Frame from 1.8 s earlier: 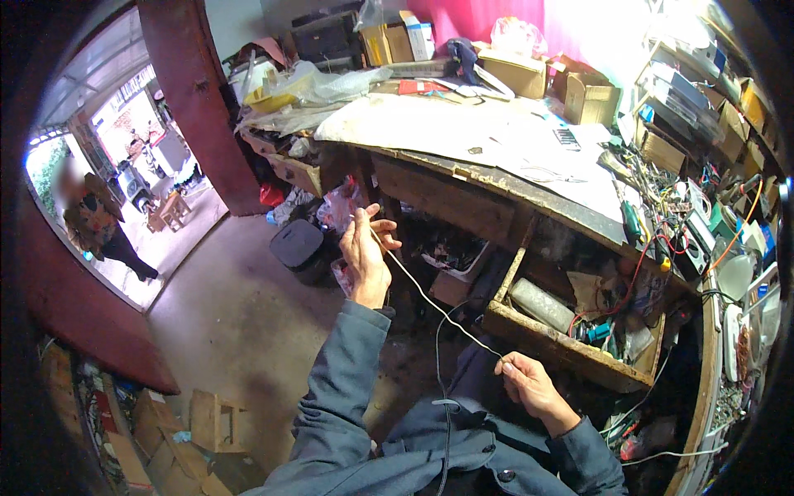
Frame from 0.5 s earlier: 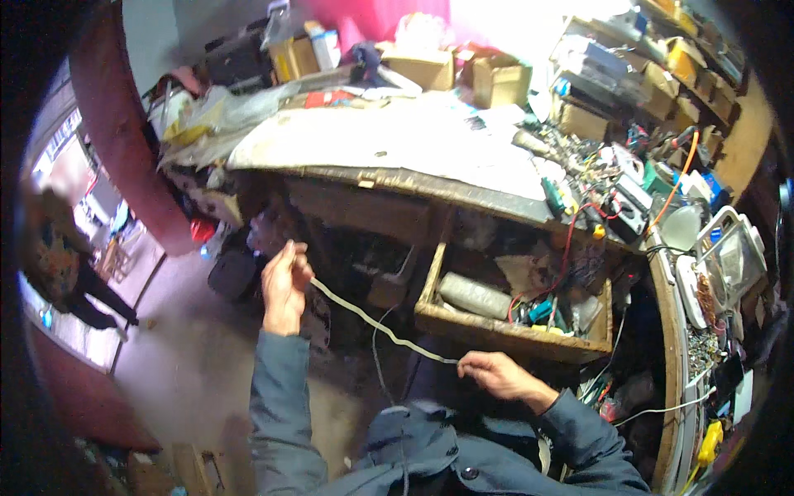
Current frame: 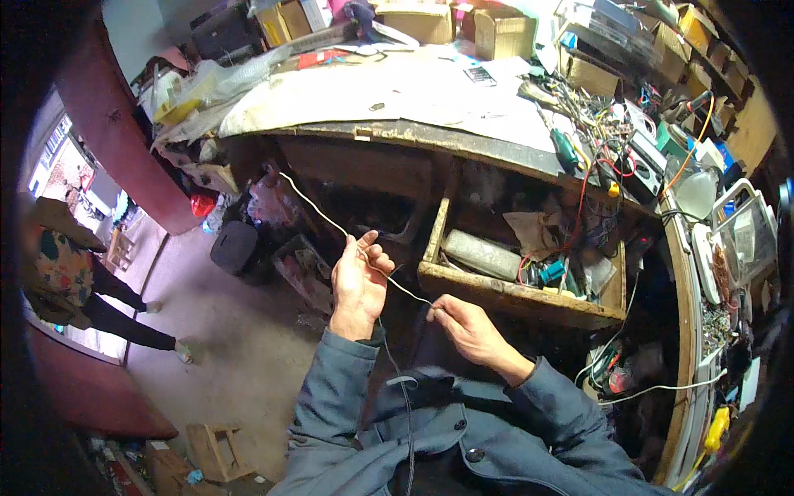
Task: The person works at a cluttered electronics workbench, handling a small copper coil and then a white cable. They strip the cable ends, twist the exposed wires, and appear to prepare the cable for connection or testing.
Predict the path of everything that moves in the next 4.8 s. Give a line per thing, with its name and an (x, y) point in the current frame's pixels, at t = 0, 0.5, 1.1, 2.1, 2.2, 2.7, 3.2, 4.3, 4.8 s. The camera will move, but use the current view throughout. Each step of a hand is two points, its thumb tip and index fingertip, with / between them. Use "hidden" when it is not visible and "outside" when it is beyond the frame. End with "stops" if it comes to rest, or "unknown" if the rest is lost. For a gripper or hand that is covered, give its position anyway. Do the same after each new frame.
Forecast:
thin white wire: (370, 262) (351, 262) (340, 298) (385, 291) (374, 293) (367, 292) (378, 297) (453, 264) (460, 261)
left hand: (345, 233)/(370, 232) (328, 230)/(345, 246) (414, 314)/(394, 316) (395, 269)/(376, 284) (378, 266)/(359, 281) (341, 269)/(324, 285) (336, 287)/(319, 298) (430, 274)/(431, 270) (443, 271)/(444, 268)
right hand: (436, 313)/(433, 318) (417, 321)/(416, 324) (449, 327)/(450, 319) (453, 332)/(450, 326) (456, 330)/(454, 332) (466, 318)/(456, 335) (472, 308)/(447, 325) (577, 330)/(583, 320) (711, 422)/(710, 428)

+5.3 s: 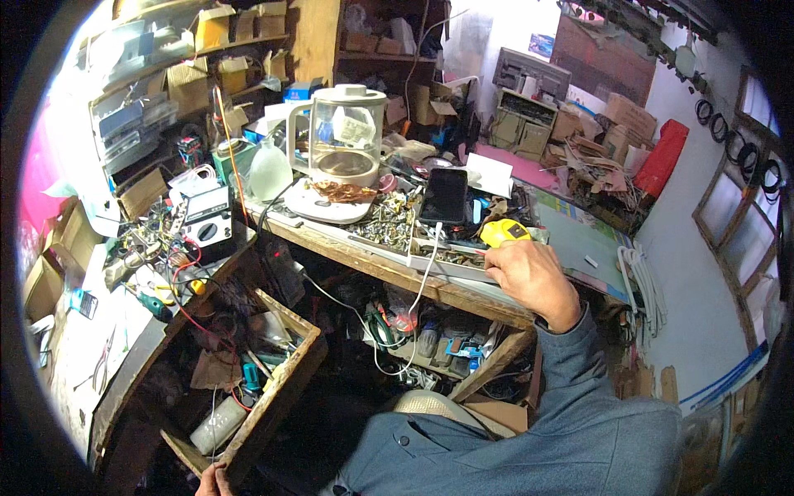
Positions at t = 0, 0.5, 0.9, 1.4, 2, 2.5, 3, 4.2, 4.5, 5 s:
thin white wire: (212, 446) (210, 446) (213, 446) (217, 443) (214, 448) (223, 454) (220, 466) (226, 476) stops
flat metal hacksaw blade: hidden (469, 253) (481, 256) (485, 254) (512, 245) (267, 365) (214, 382) (182, 417) (190, 425) (196, 428)
left hand: (218, 471)/(219, 464) (218, 471)/(216, 464) (223, 470)/(221, 464) (228, 471)/(226, 464) (225, 473)/(227, 469) (235, 476)/(237, 471) (238, 485)/(236, 477) (229, 481)/(234, 479) stops
right hand: (491, 268)/(497, 266) (486, 272)/(493, 266) (493, 269)/(496, 257) (495, 263)/(499, 251) (523, 249)/(528, 247) (264, 367)/(256, 358) (217, 423)/(211, 411) (212, 466)/(202, 455) (215, 471)/(207, 460) (216, 471)/(210, 464)

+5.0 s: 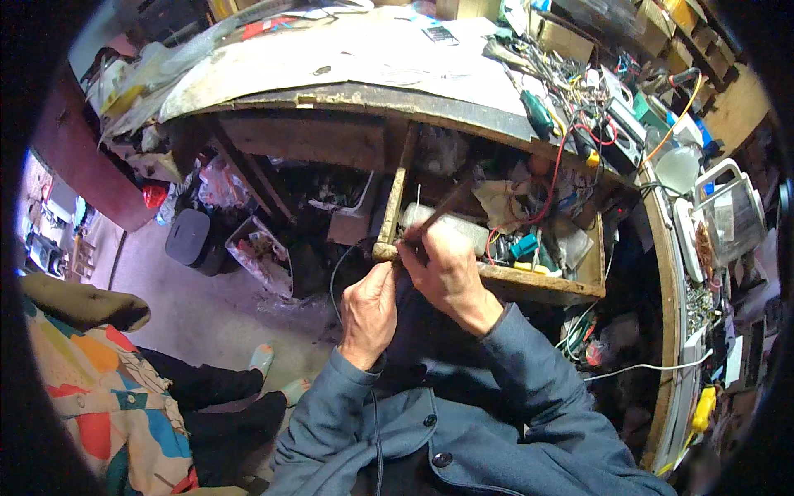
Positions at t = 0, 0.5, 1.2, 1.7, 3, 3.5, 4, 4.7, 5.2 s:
thin white wire: (396, 258) (397, 254) (396, 255) (394, 254) (386, 261) (375, 254) stops
flat metal hacksaw blade: (442, 208) (477, 195) (447, 186) (428, 188) (443, 193) (472, 197) (465, 324) (430, 303) (427, 285)
left hand: (393, 267)/(392, 265) (395, 270)/(394, 268) (394, 269)/(392, 271) (391, 268)/(394, 269) (380, 276)/(378, 277) (377, 270)/(381, 273) (377, 269)/(391, 279) (374, 270)/(378, 273) (377, 273)/(374, 274)
right hand: (401, 248)/(409, 239) (423, 231)/(428, 227) (402, 240)/(411, 229) (398, 241)/(405, 230) (396, 248)/(403, 237) (409, 234)/(414, 228) (435, 317)/(420, 299) (426, 306)/(416, 288) (410, 274)/(400, 244)

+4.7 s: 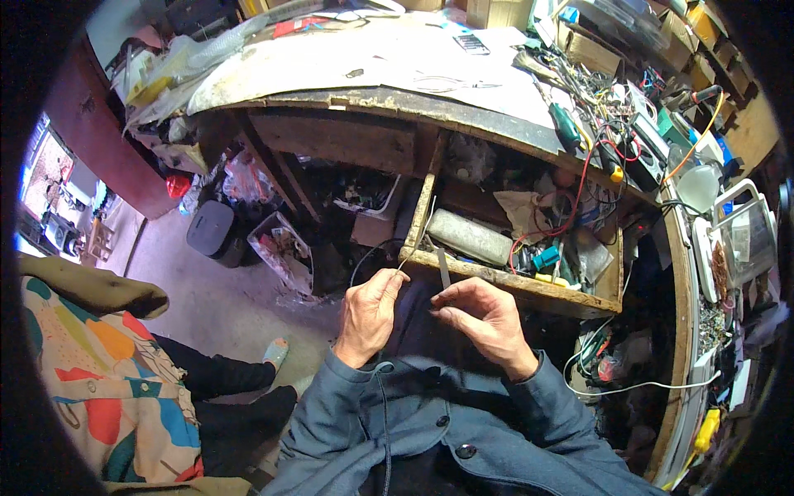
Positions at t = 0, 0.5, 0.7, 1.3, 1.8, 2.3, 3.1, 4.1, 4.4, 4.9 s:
thin white wire: (404, 260) (404, 262) (403, 263) (402, 269) (402, 266) (401, 266) (404, 264) (398, 273) stops
flat metal hacksaw blade: (452, 310) (450, 292) (448, 290) (436, 298) (432, 301) (433, 300) (461, 303) (430, 298) (428, 303) (436, 294)
left hand: (399, 275)/(403, 277) (401, 277)/(398, 278) (401, 276)/(400, 279) (400, 278)/(398, 280) (397, 276)/(396, 278) (399, 276)/(396, 275) (405, 277)/(414, 285) (394, 277)/(400, 292) stops
right hand: (448, 313)/(439, 295) (434, 280)/(426, 251) (430, 278)/(423, 249) (423, 296)/(413, 259) (421, 298)/(408, 260) (422, 296)/(410, 264) (448, 296)/(444, 270) (421, 301)/(409, 258) (426, 301)/(408, 263) (428, 293)/(408, 257)

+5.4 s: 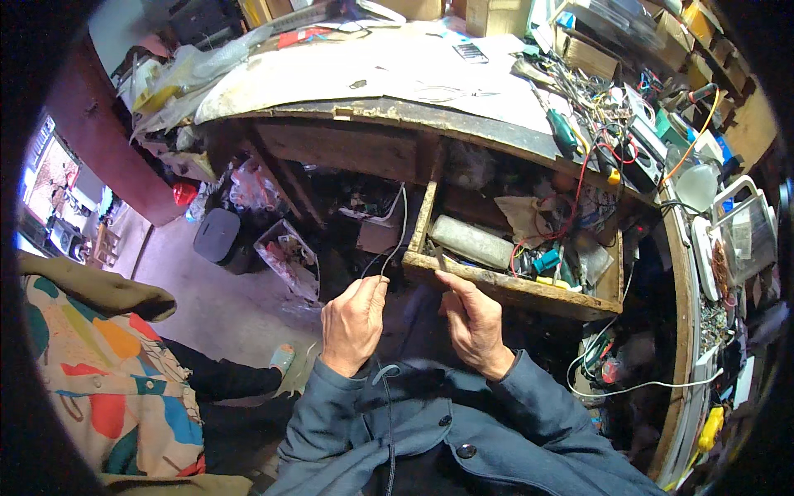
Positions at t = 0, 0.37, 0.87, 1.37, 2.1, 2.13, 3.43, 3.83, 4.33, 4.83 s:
thin white wire: (385, 265) (390, 273) (407, 286) (406, 286) (408, 283) (408, 284) (401, 287) stops
flat metal hacksaw blade: (460, 301) (458, 287) (441, 306) (441, 309) (452, 297) (445, 304) (464, 294) (433, 309) (457, 284) (455, 285)
left hand: (385, 284)/(383, 281) (385, 291)/(384, 280) (393, 302)/(400, 289) (398, 303)/(402, 295) (400, 303)/(401, 297) (399, 303)/(400, 297) (388, 306)/(391, 299) (379, 311)/(378, 309) stops
right hand: (452, 296)/(443, 271) (454, 295)/(459, 256) (430, 305)/(420, 275) (435, 307)/(412, 276) (445, 295)/(429, 264) (440, 303)/(423, 274) (456, 289)/(448, 257) (428, 312)/(407, 277) (445, 291)/(432, 253) (443, 294)/(429, 258)

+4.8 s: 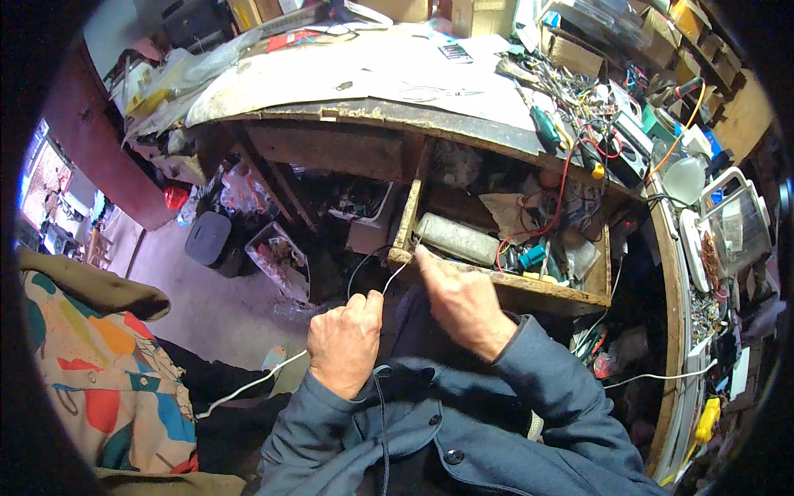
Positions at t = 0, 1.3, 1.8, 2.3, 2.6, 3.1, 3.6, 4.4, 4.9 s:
thin white wire: (386, 289) (343, 286) (345, 287) (385, 278) (383, 276) (394, 281) (386, 281) (304, 259) (256, 276)
flat metal hacksaw blade: (442, 281) (391, 315) (387, 319) (425, 300) (418, 298) (434, 283) (438, 281) (444, 276) (395, 313)
left hand: (367, 310)/(370, 310) (343, 307)/(346, 306) (339, 301)/(347, 298) (377, 286)/(383, 288) (381, 284)/(387, 284) (385, 292)/(390, 293) (380, 291)/(386, 293) (303, 276)/(316, 274) (263, 289)/(268, 285)
right hand: (430, 290)/(415, 254) (385, 315)/(360, 286) (389, 329)/(371, 296) (423, 302)/(398, 265) (412, 300)/(391, 264) (424, 283)/(406, 249) (427, 284)/(410, 246) (436, 271)/(428, 232) (399, 318)/(375, 293)

